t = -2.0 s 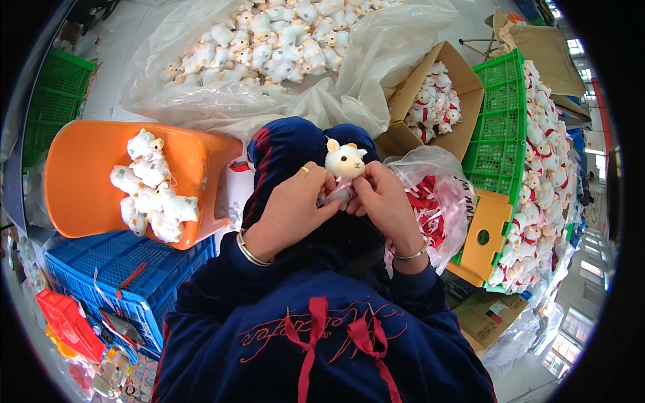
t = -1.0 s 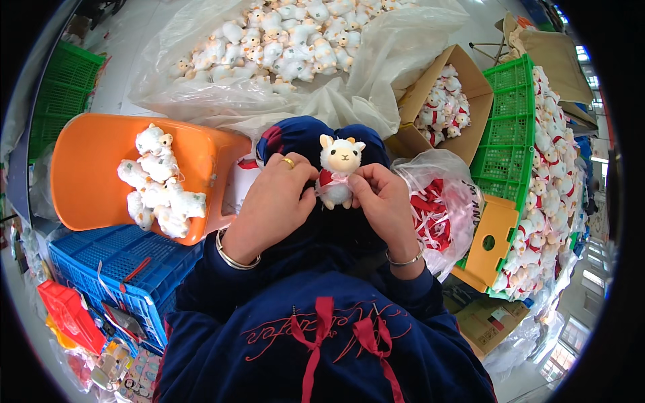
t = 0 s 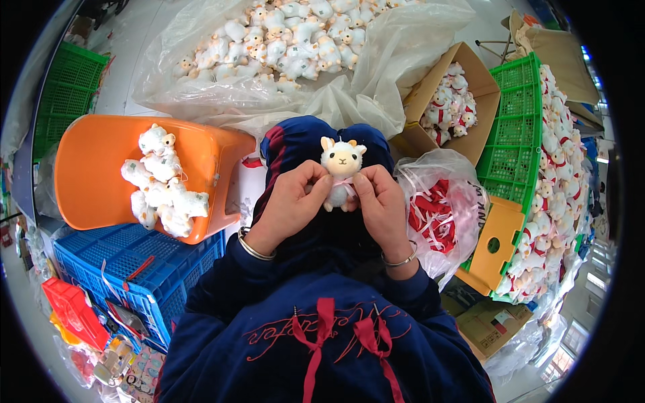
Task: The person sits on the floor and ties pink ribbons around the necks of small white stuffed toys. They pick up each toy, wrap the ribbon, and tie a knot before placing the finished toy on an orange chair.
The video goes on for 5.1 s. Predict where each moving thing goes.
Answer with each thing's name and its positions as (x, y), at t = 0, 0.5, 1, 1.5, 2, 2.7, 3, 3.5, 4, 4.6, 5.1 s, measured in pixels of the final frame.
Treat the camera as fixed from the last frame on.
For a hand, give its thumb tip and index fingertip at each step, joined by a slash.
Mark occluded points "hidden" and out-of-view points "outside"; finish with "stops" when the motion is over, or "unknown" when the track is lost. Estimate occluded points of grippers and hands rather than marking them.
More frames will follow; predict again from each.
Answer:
white plush lamb with red cape and pink bow: (341, 173) (342, 172) (341, 173) (347, 172) (349, 160) (343, 171) (357, 167) (487, 111) hidden hidden hidden
left hand: (331, 180)/(325, 186) (335, 183)/(325, 185) (331, 177)/(328, 184) (328, 181)/(324, 186) (343, 185)/(332, 161) (344, 187)/(343, 158) (351, 182)/(352, 156) (354, 189)/(365, 159) (308, 178)/(319, 173) (172, 197)/(143, 178) (199, 194)/(166, 185)
right hand: (356, 175)/(352, 183) (355, 173)/(350, 183) (348, 176)/(352, 188) (366, 174)/(363, 183) (345, 192)/(360, 171) (349, 206)/(367, 176) (349, 212)/(372, 170) (489, 160)/(507, 156) (426, 210)/(437, 195) (426, 207)/(428, 202) (430, 213)/(433, 207)

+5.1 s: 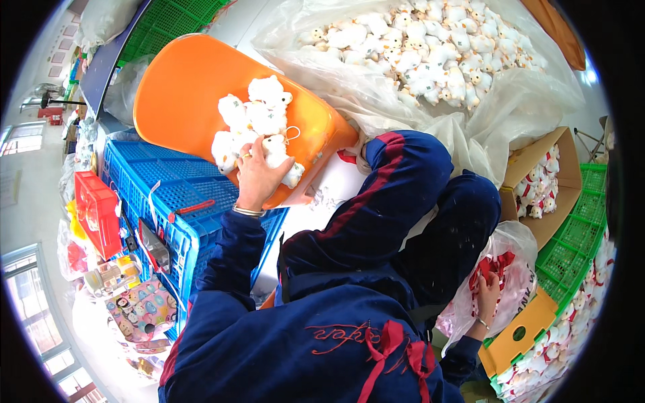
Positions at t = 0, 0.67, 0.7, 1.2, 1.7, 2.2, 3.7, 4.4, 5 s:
white plush lamb: (285, 168) (279, 171) (279, 171) (294, 177) (359, 108) (359, 108) (407, 90) (434, 92) (404, 270)
pair of white plush lambs: (263, 161) (263, 177) (263, 177) (268, 183) (271, 177) (425, 267) (384, 295) stops
white plush lamb: hidden hidden hidden hidden hidden hidden (455, 81) (488, 93) (425, 258)
left hand: (291, 162)/(259, 139) (290, 170)/(275, 139) (289, 170)/(273, 139) (273, 178)/(262, 159) (283, 181)/(271, 157) (421, 293)/(425, 277) (412, 108)/(400, 101) (435, 111)/(424, 96) (406, 271)/(413, 232)
right hand: (482, 277)/(486, 273) (484, 272)/(486, 268) (483, 271)/(485, 268) (481, 276)/(483, 273) (483, 276)/(484, 273) (493, 270)/(496, 266) (452, 85)/(466, 84) (494, 96)/(490, 89) (417, 283)/(435, 246)

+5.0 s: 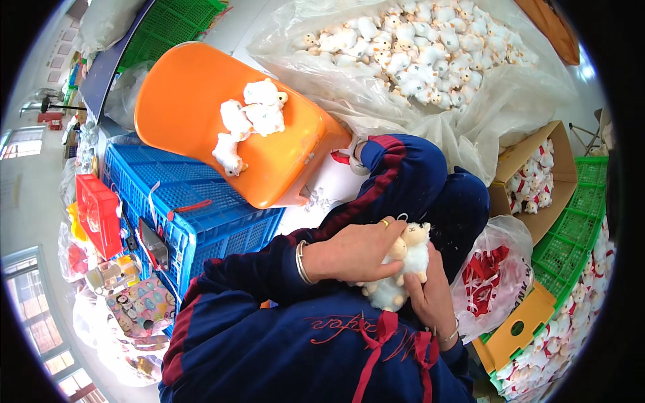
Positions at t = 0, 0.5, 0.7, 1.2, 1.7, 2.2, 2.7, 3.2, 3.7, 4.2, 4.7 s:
white plush lamb: (391, 260) (439, 195) (448, 209) (445, 207) (443, 207) (439, 207) (432, 213) stops
white plush lamb: (415, 252) (396, 253) (401, 260) (399, 260) (399, 257) (400, 253) (409, 252) stops
bunch of red capes with pink ribbons: hidden hidden hidden (477, 267) (512, 295) (535, 309) (373, 280) (385, 275) stops
red cape with pink ribbon: hidden hidden hidden hidden hidden hidden (391, 249) (397, 239) (450, 194) (474, 189) (483, 175)
left hand: (395, 264)/(402, 226) (424, 207)/(443, 169) (415, 237)/(442, 225) (408, 237)/(436, 230) (406, 232)/(435, 222) (407, 236)/(435, 220) (382, 250)/(423, 210) (389, 208)/(425, 206) (442, 156)/(472, 134) (448, 128)/(472, 117) (476, 181)/(480, 171)
right hand: (407, 277)/(425, 240) (410, 282)/(424, 248) (464, 273)/(465, 268) (473, 267)/(481, 256) (526, 296)/(524, 291) (548, 316)/(549, 304) (397, 326)/(415, 290) (442, 289)/(448, 277) (424, 229)/(444, 208) (474, 194)/(466, 189) (486, 181)/(486, 182)

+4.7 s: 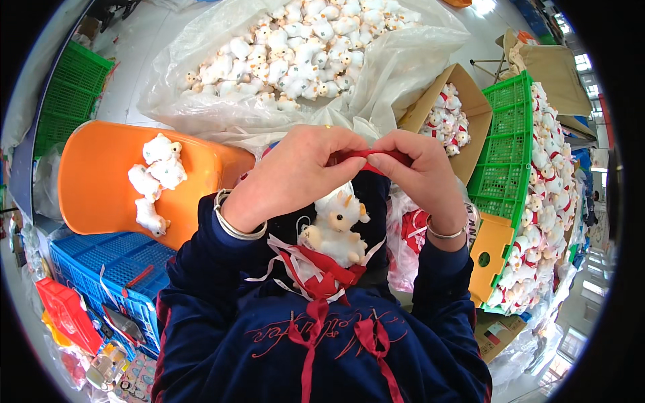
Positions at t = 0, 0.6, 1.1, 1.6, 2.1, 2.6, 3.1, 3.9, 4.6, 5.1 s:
white plush lamb: (340, 207) (334, 202) (343, 218) (346, 192) (342, 186) (345, 184) (338, 180) (340, 175) (349, 181) (343, 176)
red cape with pink ribbon: (367, 156) (305, 115) (356, 194) (341, 190) (327, 187) (329, 183) (327, 180) (330, 178) (340, 190) (346, 177)
left hand: (359, 165)/(363, 154) (320, 123)/(315, 123) (336, 219)/(346, 207) (350, 215)/(349, 186) (351, 193)/(348, 179) (352, 190)/(350, 177) (344, 186)/(322, 180) (331, 182)/(323, 182) (346, 193)/(338, 190) (346, 177)/(342, 179)
right hand: (372, 160)/(374, 159) (339, 201)/(353, 201) (360, 218)/(373, 216) (373, 182)/(372, 154) (361, 183)/(361, 174) (365, 181)/(365, 180) (361, 179)/(365, 181) (347, 183)/(351, 180) (357, 193)/(361, 192) (351, 183)/(355, 180)

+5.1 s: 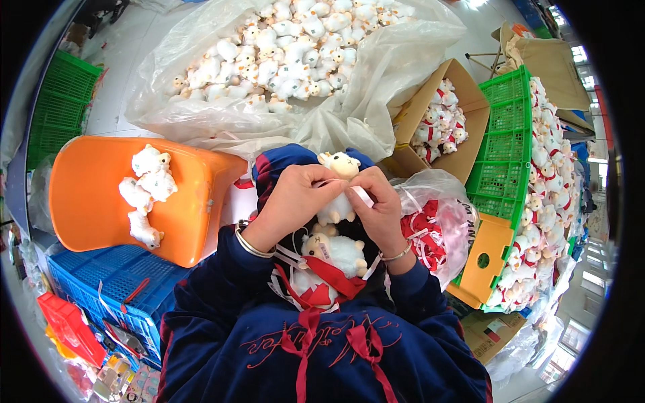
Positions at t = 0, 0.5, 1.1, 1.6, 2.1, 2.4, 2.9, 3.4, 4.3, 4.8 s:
left hand: (341, 187)/(337, 188) (338, 189)/(341, 183) (342, 188)/(339, 182) (340, 186)/(335, 181) (342, 188)/(345, 177) (338, 188)/(339, 179) (338, 187)/(337, 181) (340, 185)/(341, 175) (333, 188)/(338, 178) (332, 193)/(339, 183)
right hand: (346, 192)/(350, 190) (343, 191)/(341, 187) (349, 174)/(348, 172) (351, 174)/(351, 168) (355, 174)/(350, 170) (362, 170)/(358, 169) (370, 179)/(359, 187) (352, 187)/(347, 195) (348, 189)/(347, 186) (364, 180)/(364, 181)

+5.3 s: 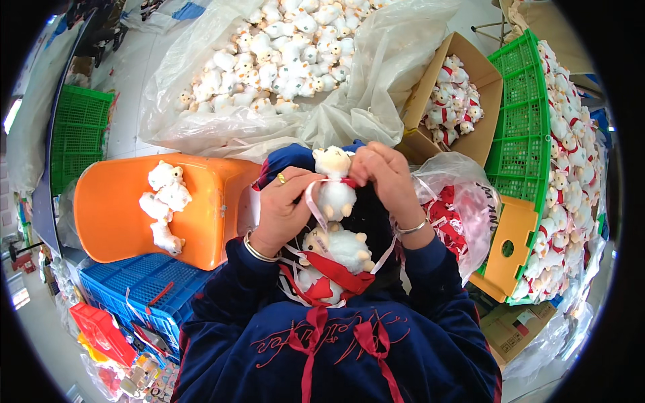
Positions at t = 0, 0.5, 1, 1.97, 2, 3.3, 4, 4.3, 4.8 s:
white plush lamb: (335, 183) (332, 183) (338, 184) (338, 184) (338, 184) (341, 180) (344, 181) stops
left hand: (322, 191)/(325, 180) (321, 195)/(329, 191) (332, 194)/(331, 186) (334, 191)/(335, 180) (334, 193)/(335, 181) (338, 192)/(343, 192) (340, 193)/(348, 195) (343, 195)/(348, 197) (353, 191)/(346, 196)
right hand: (362, 156)/(361, 173) (338, 189)/(340, 179) (358, 184)/(361, 177) (354, 194)/(354, 188) (355, 191)/(355, 185) (350, 194)/(352, 181) (353, 192)/(359, 184) (355, 189)/(359, 184) (362, 188)/(362, 189)

